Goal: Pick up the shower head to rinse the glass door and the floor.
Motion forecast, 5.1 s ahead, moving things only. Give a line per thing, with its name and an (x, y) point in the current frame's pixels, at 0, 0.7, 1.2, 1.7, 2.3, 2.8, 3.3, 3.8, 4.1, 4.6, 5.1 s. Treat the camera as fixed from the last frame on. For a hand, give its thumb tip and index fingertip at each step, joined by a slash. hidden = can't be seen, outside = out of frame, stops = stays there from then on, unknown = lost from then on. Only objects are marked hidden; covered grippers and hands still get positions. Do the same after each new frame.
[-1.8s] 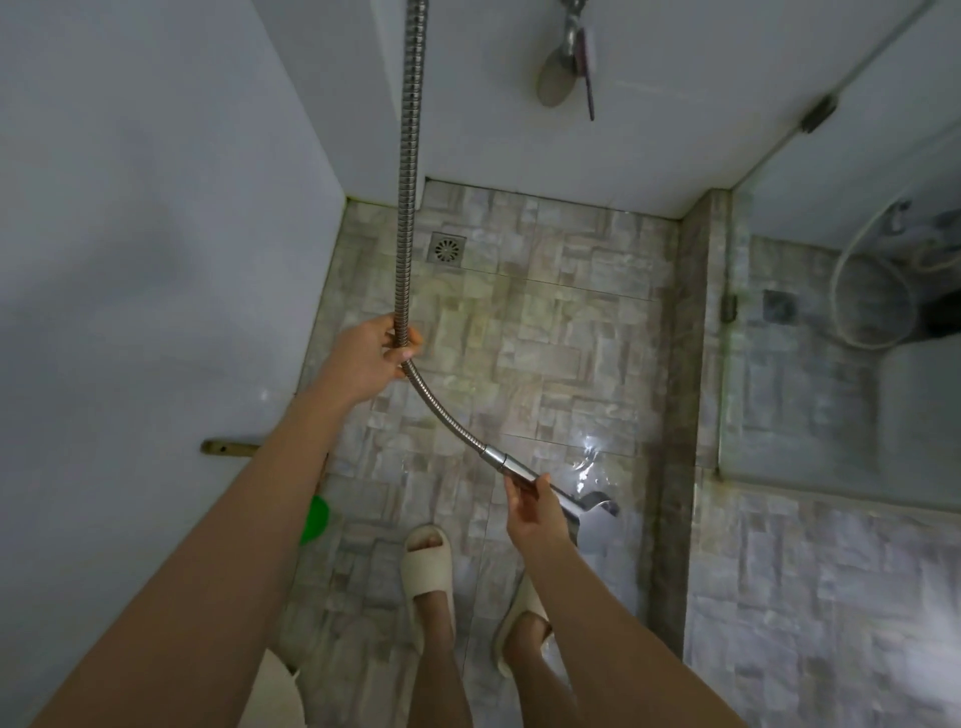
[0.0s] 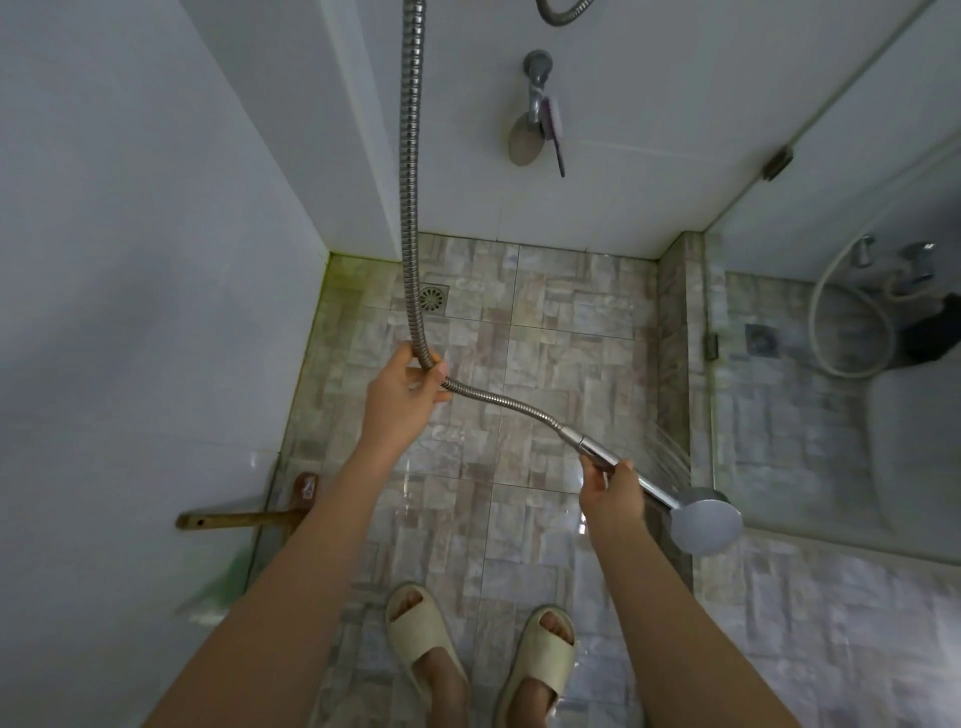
chrome handheld shower head: (670, 503) (672, 460) (589, 544) (463, 587) (399, 532) (372, 485) (383, 418) (381, 335) (377, 287) (340, 219) (328, 187)
flexible metal shower hose: (414, 315) (382, 327) (331, 357) (234, 395) (176, 344) (172, 320) (162, 301) (157, 291) (145, 284) (161, 264) (190, 264)
left hand: (444, 363)/(442, 361) (407, 375)/(407, 372) (352, 412)/(350, 400) (251, 441)/(253, 425) (181, 403)/(186, 389) (178, 370)/(182, 359) (165, 356)/(171, 345) (164, 347)/(165, 337) (161, 327)/(156, 323) (167, 302)/(170, 318) (205, 314)/(204, 317)
right hand: (652, 457)/(604, 463) (608, 447)/(605, 443) (529, 517)/(527, 521) (447, 536)/(417, 561) (357, 526)/(348, 527) (332, 490)/(325, 496) (338, 435)/(337, 440) (336, 364)/(338, 360) (334, 323)/(342, 318) (311, 272)/(325, 260) (316, 243)/(333, 237)

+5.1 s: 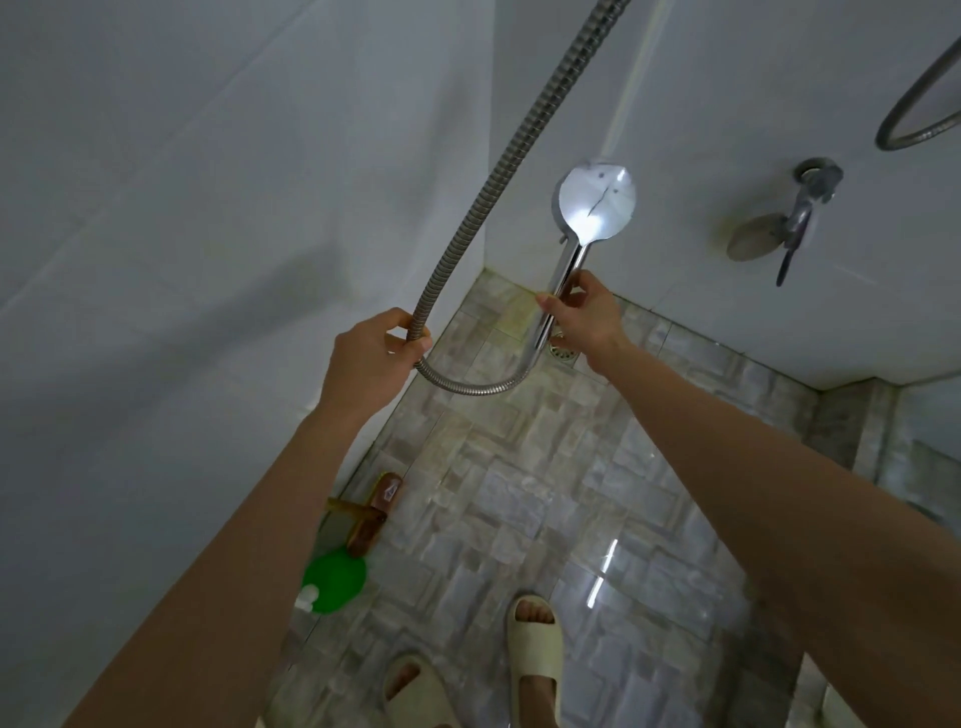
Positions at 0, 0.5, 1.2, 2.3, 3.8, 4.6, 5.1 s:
chrome handheld shower head: (578, 243) (577, 237) (498, 422) (500, 595) (567, 586) (546, 496) (589, 424)
flexible metal shower hose: (435, 285) (452, 299) (383, 300) (382, 342) (423, 348) (379, 321) (408, 300)
left hand: (430, 338)/(425, 338) (445, 349)/(439, 347) (372, 348)/(372, 340) (372, 385)/(379, 374) (417, 386)/(421, 377) (376, 362)/(380, 351) (404, 345)/(408, 336)
right hand: (541, 293)/(557, 291) (541, 290)/(561, 288) (442, 442)/(449, 440) (455, 557)/(456, 562) (517, 551)/(520, 556) (497, 492)/(499, 493) (530, 427)/(533, 425)

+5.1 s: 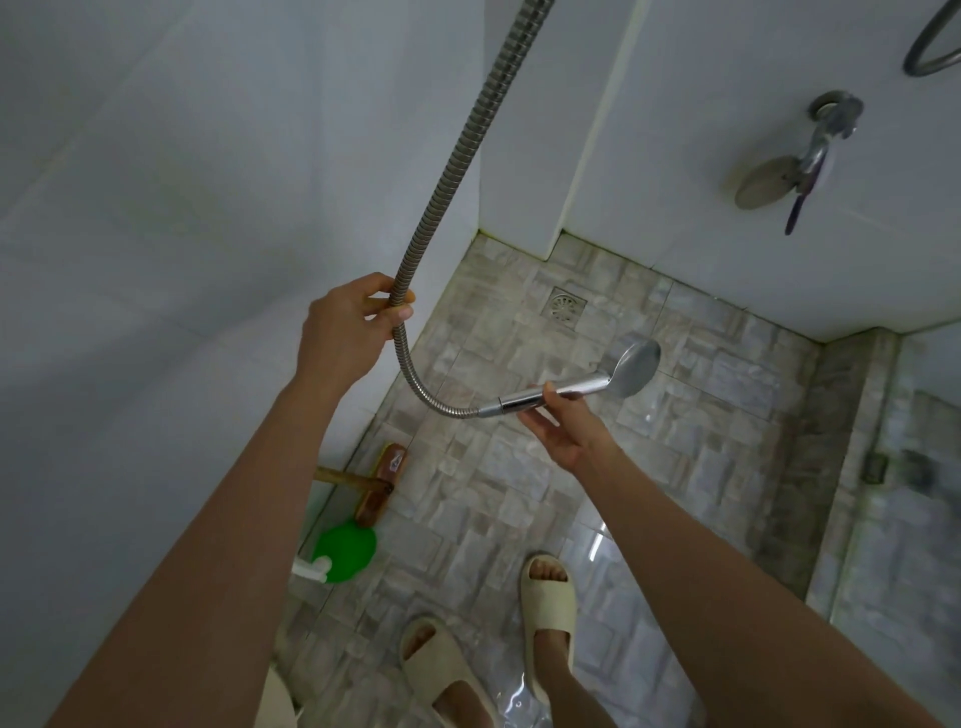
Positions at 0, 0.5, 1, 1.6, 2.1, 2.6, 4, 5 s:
chrome handheld shower head: (601, 383) (656, 337) (749, 325) (764, 427) (666, 527) (566, 503) (862, 575) (809, 396)
flexible metal shower hose: (410, 258) (462, 255) (507, 260) (553, 276) (524, 293) (432, 291) (640, 304) (604, 250)
left hand: (408, 308)/(411, 298) (458, 305)/(460, 297) (513, 312)/(510, 308) (559, 331)/(557, 328) (521, 347)/(523, 339) (433, 337)/(433, 337) (640, 384)/(643, 381) (608, 347)/(607, 344)
right hand: (539, 389)/(542, 387) (589, 349)/(599, 345) (673, 330)/(688, 326) (697, 407)/(705, 405) (606, 488)/(608, 491) (516, 486)/(519, 494) (782, 521)/(791, 530) (754, 411)/(753, 402)

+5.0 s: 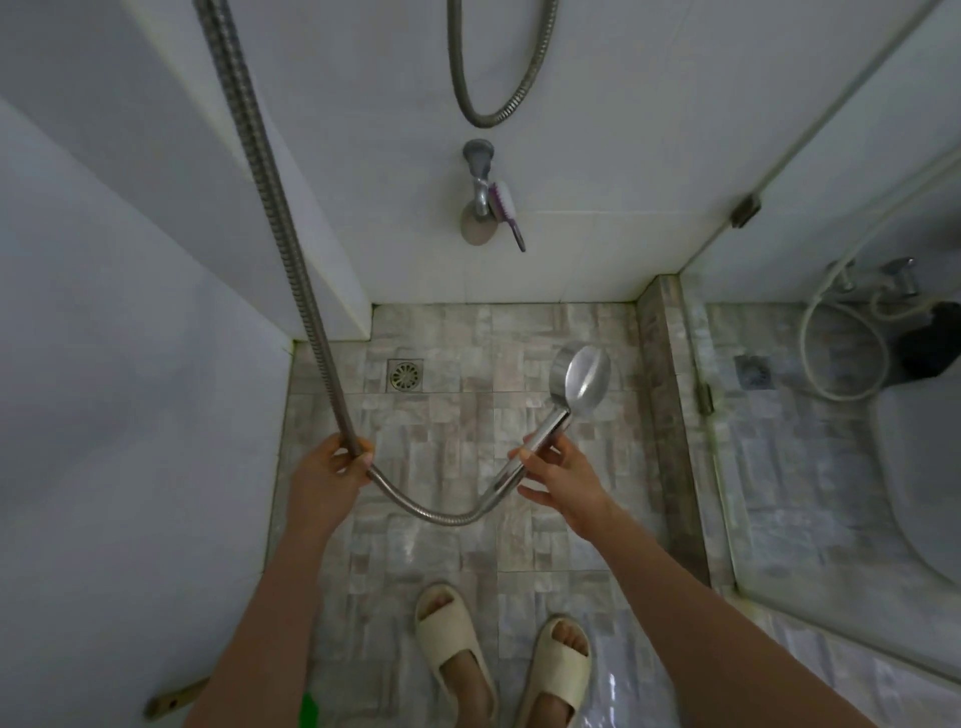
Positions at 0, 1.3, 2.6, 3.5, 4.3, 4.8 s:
flexible metal shower hose: (327, 368) outside outside hidden hidden hidden
left hand: (367, 457)/(368, 453) outside (331, 130)/(290, 119) unknown
right hand: (518, 452)/(525, 436) outside unknown

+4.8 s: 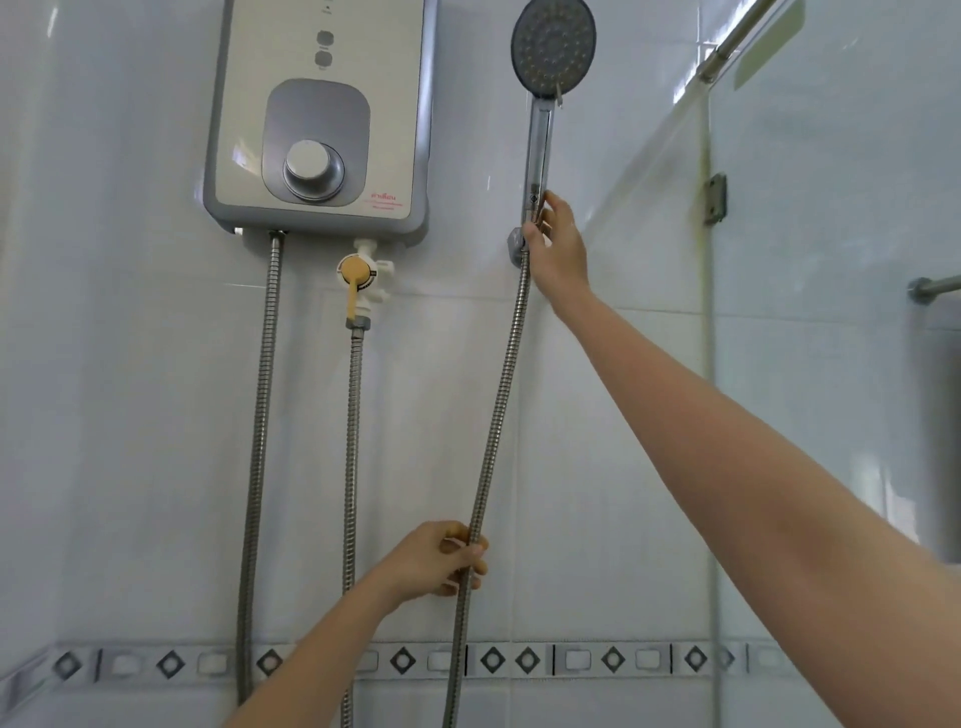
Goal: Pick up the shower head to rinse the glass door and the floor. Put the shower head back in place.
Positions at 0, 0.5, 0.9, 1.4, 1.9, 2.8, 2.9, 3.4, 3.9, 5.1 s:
chrome handheld shower head: (544, 105) (519, 197) hidden hidden hidden hidden hidden hidden hidden hidden
flexible metal shower hose: (470, 555) outside outside hidden hidden hidden hidden hidden hidden hidden
left hand: (482, 545)/(484, 550) outside unknown
right hand: (535, 234)/(545, 205) (389, 619)/(387, 579) unknown

